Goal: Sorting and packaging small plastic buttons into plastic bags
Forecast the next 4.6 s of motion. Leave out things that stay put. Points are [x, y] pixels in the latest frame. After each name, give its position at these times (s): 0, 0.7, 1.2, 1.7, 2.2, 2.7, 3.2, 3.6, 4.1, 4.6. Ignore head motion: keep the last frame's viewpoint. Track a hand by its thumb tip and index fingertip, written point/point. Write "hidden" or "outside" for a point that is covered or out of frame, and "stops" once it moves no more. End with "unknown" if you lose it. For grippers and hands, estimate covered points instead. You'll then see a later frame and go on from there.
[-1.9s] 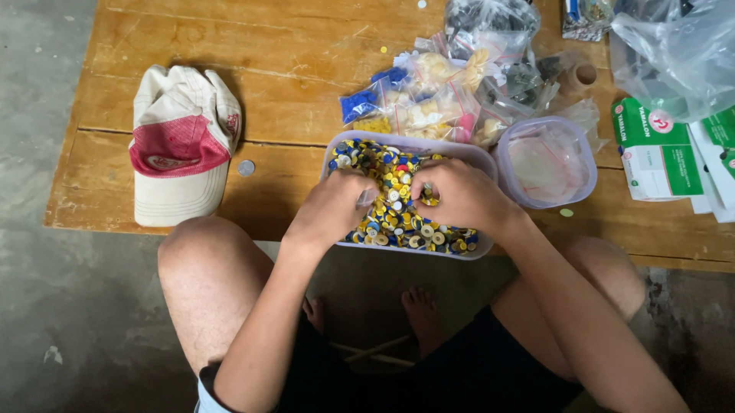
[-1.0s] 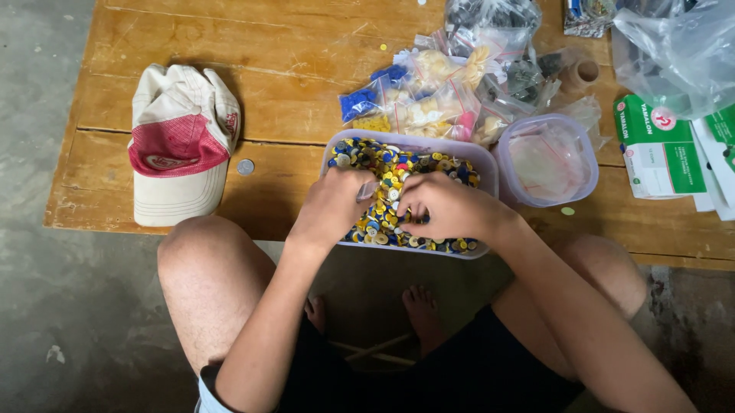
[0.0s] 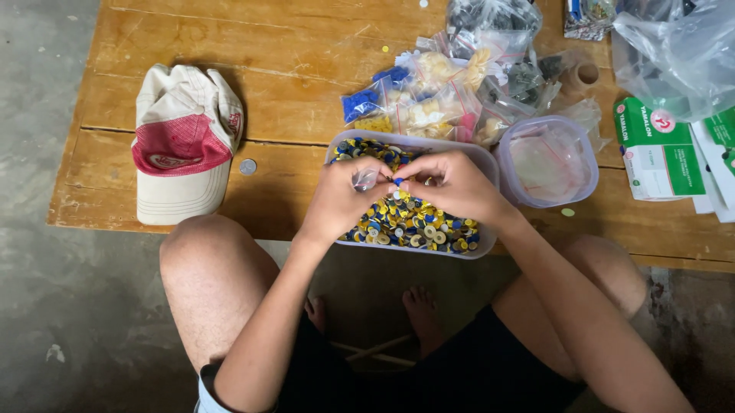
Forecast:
small clear zip bag of blue buttons: [364, 180] [362, 173] [352, 168] [352, 167] [360, 182] [384, 181] [398, 170] [362, 146] [361, 147] [386, 171]
small blue button: [397, 181] [399, 172] [395, 167] [396, 164] [399, 164] [390, 179] hidden hidden hidden hidden
left hand: [392, 190]/[394, 175] [394, 178]/[392, 163] [389, 171]/[386, 157] [394, 164]/[389, 152] [398, 156]/[393, 142] [420, 191]/[399, 155] [415, 182]/[407, 169] [384, 146]/[371, 135] [373, 140]/[378, 135] [396, 180]/[389, 167]
right hand: [405, 185]/[391, 175] [407, 178]/[396, 166] [416, 167]/[402, 158] [409, 164]/[403, 153] [406, 165]/[399, 161] [397, 176]/[392, 170] [418, 150]/[416, 156] [418, 201]/[428, 198] [429, 178]/[427, 170] [429, 172]/[424, 165]

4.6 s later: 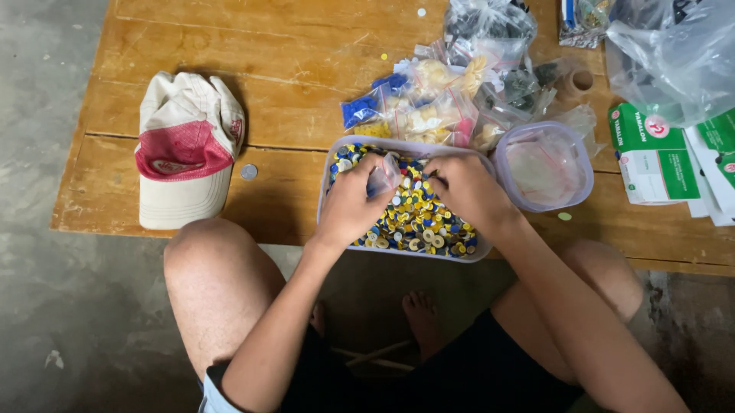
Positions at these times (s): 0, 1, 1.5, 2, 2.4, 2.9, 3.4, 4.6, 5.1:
small clear zip bag of blue buttons: [384, 176] [387, 161] [382, 153] [374, 148] [387, 153] [393, 154] [374, 149] [388, 148] [390, 154]
small blue button: hidden [417, 169] [411, 155] [406, 143] [411, 140] [404, 146] hidden hidden hidden
left hand: [394, 184]/[387, 172] [371, 167]/[383, 160] [403, 154]/[404, 146] [403, 151]/[402, 140] [413, 162]/[404, 155] [424, 170]/[417, 164] [405, 157]/[388, 142] [405, 158]/[405, 155] [405, 157]/[397, 156]
right hand: [427, 176]/[421, 170] [422, 177]/[418, 170] [418, 163]/[415, 158] [410, 153]/[407, 143] [418, 137]/[410, 133] [419, 150]/[402, 144] [435, 194]/[435, 193] [433, 193]/[421, 176] [424, 219]/[426, 222]

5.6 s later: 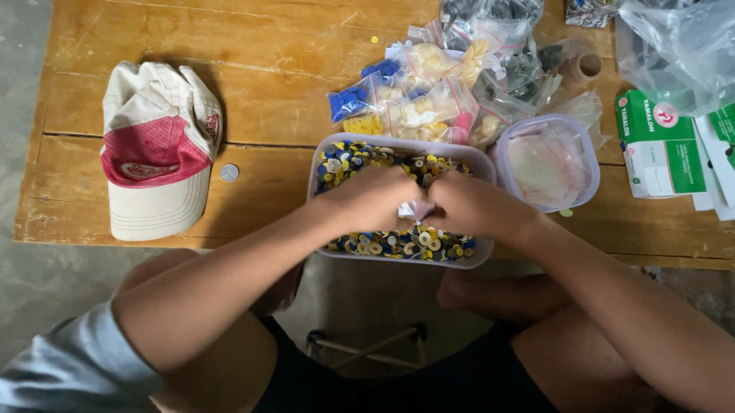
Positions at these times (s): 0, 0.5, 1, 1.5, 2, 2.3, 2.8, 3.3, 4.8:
small clear zip bag of blue buttons: [413, 210] [418, 224] [406, 164] [400, 142] [399, 148] [407, 159] [407, 147] [388, 130] [391, 152]
small blue button: hidden hidden [426, 183] [422, 162] [432, 139] [421, 151] hidden hidden hidden
left hand: [412, 225]/[416, 214] [411, 228]/[409, 224] [421, 185]/[415, 187] [421, 158]/[409, 163] [424, 158]/[413, 165] [447, 168]/[439, 156] [428, 159]/[423, 148] [410, 145]/[412, 133] [409, 164]/[399, 147]
right hand: [423, 218]/[439, 220] [435, 220]/[436, 214] [428, 199]/[428, 187] [425, 177]/[423, 158] [435, 150]/[433, 134] [425, 157]/[419, 143] [441, 141]/[421, 123] [447, 189]/[457, 171] [417, 197]/[412, 189]

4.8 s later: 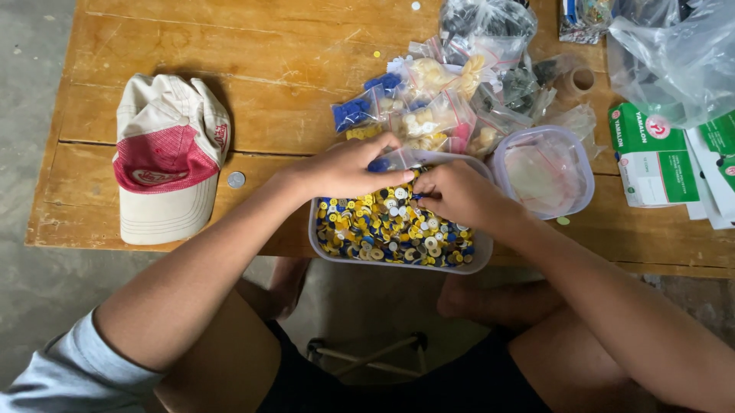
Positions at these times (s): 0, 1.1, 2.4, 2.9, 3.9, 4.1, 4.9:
small clear zip bag of blue buttons: [392, 162] [386, 143] [385, 140] [387, 157] [392, 148] [383, 150] [373, 189]
small blue button: [416, 196] [413, 155] [411, 150] [420, 143] hidden hidden hidden
left hand: [408, 173]/[399, 157] [403, 161]/[403, 157] [405, 157]/[406, 163] [403, 174]/[394, 170] [411, 162]/[399, 166] [402, 161]/[387, 159] [411, 163]/[403, 183]
right hand: [416, 205]/[412, 198] [413, 169]/[407, 153] [410, 159]/[405, 146] [425, 150]/[419, 139] [440, 145]/[432, 150] [441, 180]/[443, 187] [407, 177]/[400, 185]

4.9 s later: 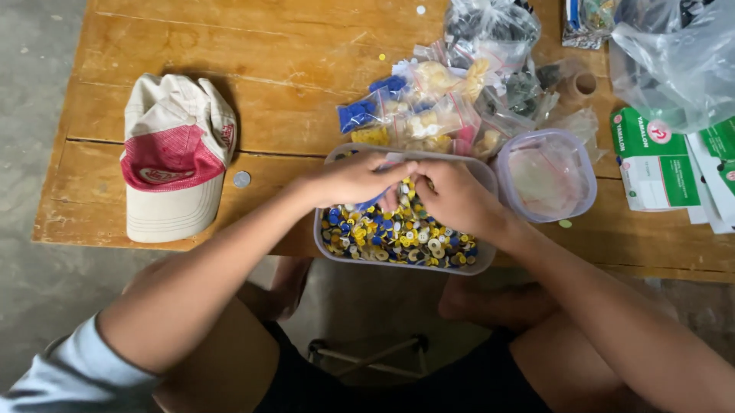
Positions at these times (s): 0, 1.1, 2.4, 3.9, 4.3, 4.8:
small clear zip bag of blue buttons: [379, 189] [376, 181] [377, 178] [387, 168] [388, 163] [398, 154]
small blue button: hidden hidden [396, 193] [400, 171] hidden hidden
left hand: [417, 164]/[409, 183] [385, 200]/[369, 192] [381, 195]/[377, 191] [415, 193]/[398, 186] [412, 186]/[389, 184] [413, 161]/[407, 163]
right hand: [412, 177]/[405, 186] [401, 213]/[395, 209] [405, 197]/[393, 196] [412, 171]/[395, 161] [401, 182]/[395, 168] [427, 166]/[425, 163]

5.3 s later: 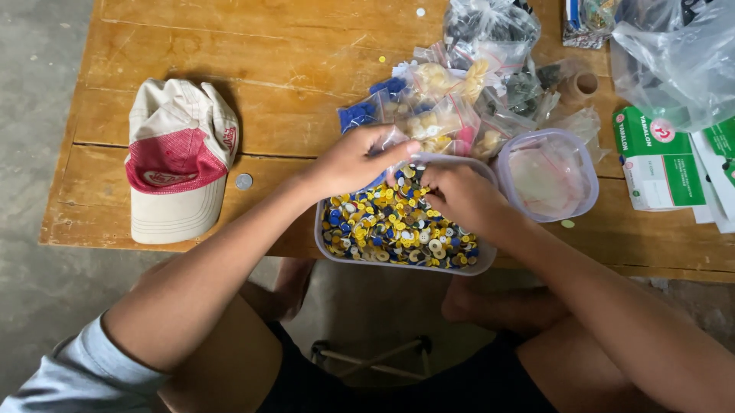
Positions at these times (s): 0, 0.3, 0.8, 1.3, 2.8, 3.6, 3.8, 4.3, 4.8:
small clear zip bag of blue buttons: [388, 161] [389, 148] [397, 162] [394, 169] hidden [395, 167] [388, 161] [385, 168] [399, 187]
left hand: [410, 146]/[407, 155] [410, 149]/[404, 148] [415, 178]/[410, 161] [407, 192]/[403, 167] [401, 183]/[407, 186] [404, 175]/[408, 169] [402, 178]/[407, 171] [390, 189]/[397, 179] [407, 201]/[410, 192]
right hand: [421, 198]/[428, 191] [434, 184]/[429, 173] [415, 188]/[416, 191] [418, 175]/[414, 171] [433, 195]/[433, 188] [438, 201]/[438, 203] [432, 198]/[433, 197] [423, 189]/[419, 179] [436, 194]/[441, 193]

